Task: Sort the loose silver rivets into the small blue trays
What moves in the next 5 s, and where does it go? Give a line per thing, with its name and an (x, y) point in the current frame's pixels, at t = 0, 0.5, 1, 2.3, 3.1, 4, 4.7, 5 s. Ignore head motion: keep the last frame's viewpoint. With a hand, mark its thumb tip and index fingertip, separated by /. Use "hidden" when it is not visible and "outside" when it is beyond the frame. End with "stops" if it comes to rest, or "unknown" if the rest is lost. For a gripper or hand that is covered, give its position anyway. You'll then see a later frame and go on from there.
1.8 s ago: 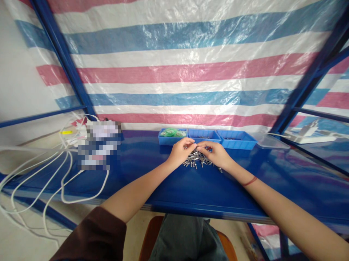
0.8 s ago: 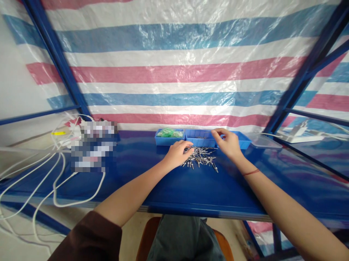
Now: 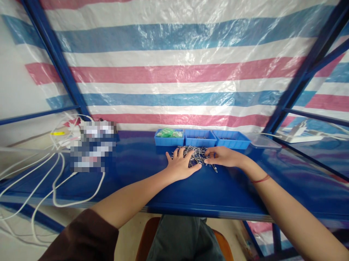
silver rivet: hidden hidden (196, 145) (222, 131) hidden hidden hidden hidden
silver rivet: hidden hidden hidden hidden (197, 150) (196, 143) (197, 144) (205, 133)
left hand: (202, 166)/(195, 152) (200, 158)/(198, 147) (195, 144)/(195, 144) (196, 158)/(197, 155) (196, 151)/(197, 153) (194, 145)/(196, 146) (196, 146)/(194, 146) (195, 147)/(196, 144)
right hand: (205, 162)/(205, 160) (205, 149)/(203, 151) (198, 148)/(195, 147) (222, 134)/(223, 131) (200, 151)/(197, 151) (199, 143)/(197, 142) (199, 145)/(197, 145) (209, 135)/(208, 140)

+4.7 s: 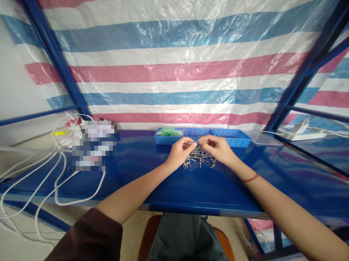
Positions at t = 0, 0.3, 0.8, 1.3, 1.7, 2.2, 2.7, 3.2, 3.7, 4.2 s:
silver rivet: (197, 142) (205, 131) hidden hidden hidden hidden hidden hidden hidden hidden
silver rivet: hidden hidden hidden (193, 150) (198, 147) (198, 146) (196, 145) (197, 144) (228, 128) hidden
left hand: (196, 144)/(194, 144) (196, 146)/(196, 142) (192, 155)/(193, 153) (193, 153)/(192, 152) (195, 148)/(195, 151) (197, 148)/(199, 150) (198, 148)/(198, 149) (195, 145)/(194, 145) (192, 151)/(195, 151) (194, 155)/(195, 156)
right hand: (200, 144)/(198, 143) (210, 134)/(208, 138) (211, 139)/(212, 142) (196, 149)/(194, 151) (196, 149)/(196, 148) (198, 143)/(198, 146) (197, 145)/(196, 145) (198, 144)/(196, 147) (227, 126)/(227, 136) (206, 138)/(212, 148)

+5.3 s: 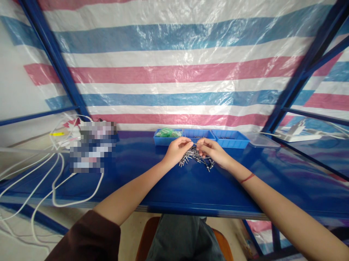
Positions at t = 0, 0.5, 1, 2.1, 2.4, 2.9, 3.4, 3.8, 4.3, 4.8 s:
silver rivet: (195, 144) (194, 145) (195, 143) (226, 129) hidden hidden hidden hidden hidden hidden
left hand: (193, 144)/(192, 142) (193, 143)/(192, 141) (193, 143)/(193, 141) (199, 163)/(196, 162) (196, 157)/(194, 160) (194, 148)/(195, 150) (194, 147)/(195, 145) (194, 147)/(196, 144) (194, 146)/(194, 147) (196, 148)/(195, 148)
right hand: (196, 145)/(198, 148) (195, 148)/(196, 152) (196, 145)/(198, 146) (224, 130)/(225, 128) (214, 136)/(212, 136) (198, 150)/(196, 150) (197, 148)/(197, 151) (195, 152)/(195, 153) stops

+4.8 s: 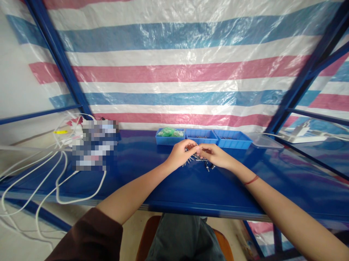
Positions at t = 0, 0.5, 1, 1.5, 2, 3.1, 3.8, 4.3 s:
silver rivet: (198, 147) (197, 144) (213, 133) (224, 132) hidden hidden hidden hidden
left hand: (198, 147)/(197, 147) (196, 146)/(197, 145) (197, 152)/(197, 147) (198, 158)/(198, 156) (197, 159)/(198, 158) (196, 158)/(195, 159) stops
right hand: (197, 151)/(196, 155) (199, 146)/(197, 148) (214, 133)/(213, 136) (224, 134)/(224, 134) (210, 143)/(207, 147) (200, 158)/(198, 157) (199, 159)/(197, 156) (202, 157)/(197, 156)

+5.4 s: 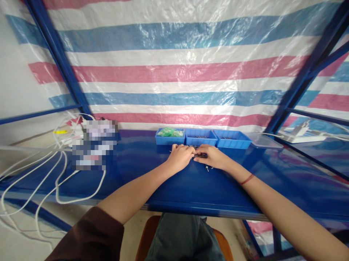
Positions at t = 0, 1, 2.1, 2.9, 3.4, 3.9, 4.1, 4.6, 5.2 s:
silver rivet: hidden hidden (195, 147) (195, 139) hidden hidden hidden hidden hidden
silver rivet: hidden hidden hidden hidden hidden hidden (195, 151) (196, 146) (196, 144)
left hand: (193, 154)/(194, 154) (194, 157)/(190, 157) (197, 151)/(197, 151) (195, 145)/(194, 142) (196, 156)/(195, 153) (192, 154)/(191, 155) (193, 151)/(193, 152) (197, 148)/(196, 149) (193, 141)/(194, 142)
right hand: (195, 159)/(195, 158) (195, 158)/(192, 158) (196, 145)/(195, 147) (199, 142)/(198, 147) (221, 131)/(215, 136) (194, 156)/(194, 158) (195, 153)/(194, 155) (196, 147)/(194, 147) (197, 144)/(196, 151)

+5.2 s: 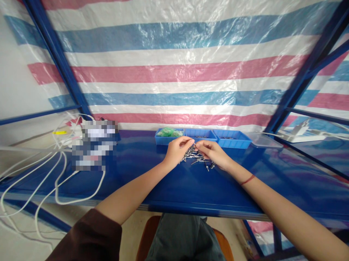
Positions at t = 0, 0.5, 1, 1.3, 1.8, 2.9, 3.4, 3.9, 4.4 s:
silver rivet: (195, 144) (195, 143) (198, 141) (224, 129) hidden hidden hidden hidden hidden
silver rivet: hidden hidden hidden hidden hidden (196, 144) (229, 132) hidden hidden
left hand: (193, 141)/(194, 142) (195, 142)/(196, 141) (194, 145)/(195, 144) (196, 157)/(196, 154) (192, 151)/(191, 153) (195, 146)/(194, 145) (195, 159)/(195, 158) (195, 158)/(194, 158) (195, 146)/(197, 148)
right hand: (196, 144)/(196, 150) (196, 146)/(195, 150) (200, 140)/(201, 142) (224, 130)/(223, 129) (207, 142)/(204, 141) (197, 145)/(196, 145) (228, 131)/(228, 132) (210, 138)/(207, 137) (198, 147)/(195, 145)

